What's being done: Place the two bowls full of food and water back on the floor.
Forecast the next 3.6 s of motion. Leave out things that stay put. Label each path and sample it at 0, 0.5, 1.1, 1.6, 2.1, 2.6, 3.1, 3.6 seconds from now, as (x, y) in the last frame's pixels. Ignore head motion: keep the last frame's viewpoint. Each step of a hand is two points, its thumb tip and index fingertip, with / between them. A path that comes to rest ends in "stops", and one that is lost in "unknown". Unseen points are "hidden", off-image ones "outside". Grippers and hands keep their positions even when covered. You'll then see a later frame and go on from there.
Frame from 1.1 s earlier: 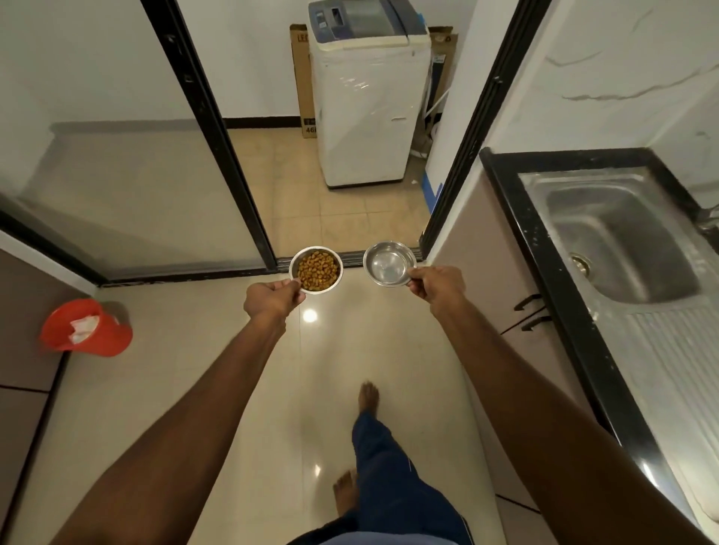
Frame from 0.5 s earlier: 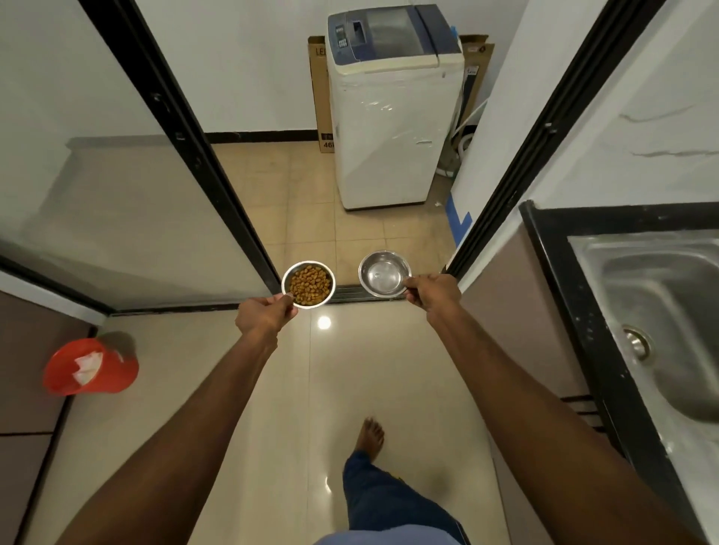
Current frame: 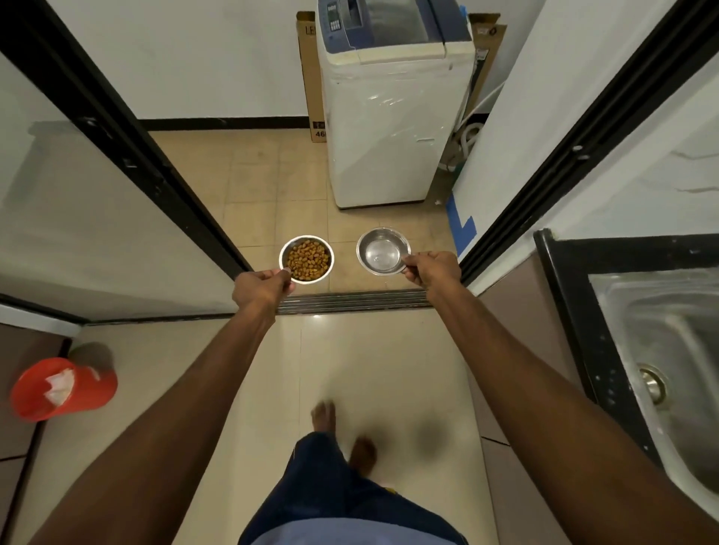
steel bowl of brown kibble: (307, 260) (316, 201) (323, 177) (339, 214) (342, 246) (345, 258) stops
steel bowl of water: (383, 252) (377, 208) (378, 184) (384, 220) (376, 246) (376, 260) stops
left hand: (288, 270)/(283, 276) (302, 208)/(298, 213) (310, 182)/(305, 187) (330, 220)/(327, 223) (335, 251)/(333, 253) (339, 262)/(337, 264) (341, 264)/(339, 266) (343, 258)/(333, 257)
right hand: (404, 259)/(409, 262) (394, 218)/(397, 217) (391, 188)/(395, 189) (394, 223)/(397, 224) (384, 250)/(386, 251) (384, 263)/(386, 264) (382, 265)/(384, 266) (382, 258)/(390, 257)

